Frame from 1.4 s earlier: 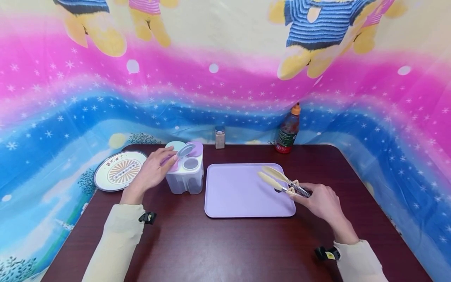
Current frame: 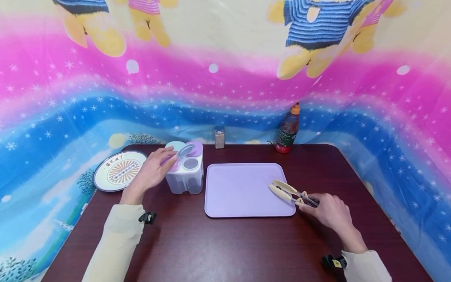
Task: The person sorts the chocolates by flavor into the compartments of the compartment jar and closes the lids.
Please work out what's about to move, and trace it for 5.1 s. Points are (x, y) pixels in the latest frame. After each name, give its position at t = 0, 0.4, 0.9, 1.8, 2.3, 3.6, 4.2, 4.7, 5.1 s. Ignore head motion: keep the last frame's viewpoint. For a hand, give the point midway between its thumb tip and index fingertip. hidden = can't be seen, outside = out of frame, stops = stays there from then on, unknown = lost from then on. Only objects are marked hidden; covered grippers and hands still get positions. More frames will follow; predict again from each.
cream-tipped metal tongs: (296, 196) (294, 194) (283, 186) (253, 171) (234, 167) (213, 166) (240, 162) (262, 161) (275, 159)
small dark chocolate: (278, 188) (276, 186) (265, 177) (234, 161) (216, 158) (193, 159) hidden hidden hidden
right hand: (307, 203) (304, 201) (293, 194) (266, 179) (246, 175) (226, 173) (250, 170) (271, 168) (283, 168)

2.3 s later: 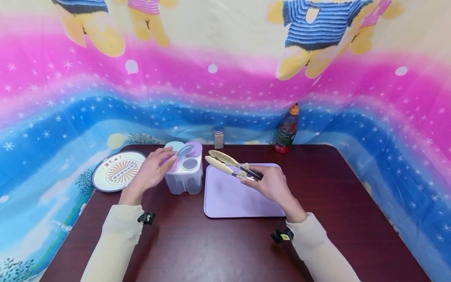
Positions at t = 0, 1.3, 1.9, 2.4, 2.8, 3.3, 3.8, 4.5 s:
cream-tipped metal tongs: (233, 167) (212, 166) (239, 162) (261, 161) (274, 159) (289, 162) (302, 166) (305, 174)
small dark chocolate: (215, 158) (192, 159) hidden hidden hidden hidden hidden hidden
right hand: (246, 175) (225, 173) (250, 170) (270, 168) (282, 168) (296, 169) (310, 174) (313, 179)

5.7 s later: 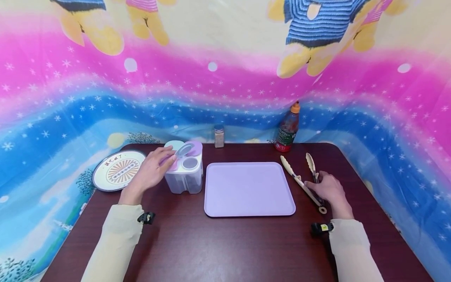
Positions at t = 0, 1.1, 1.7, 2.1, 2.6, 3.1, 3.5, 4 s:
right hand: (316, 179) (286, 167) (265, 165) (251, 161) (231, 159) (218, 155) (209, 153) (198, 150)

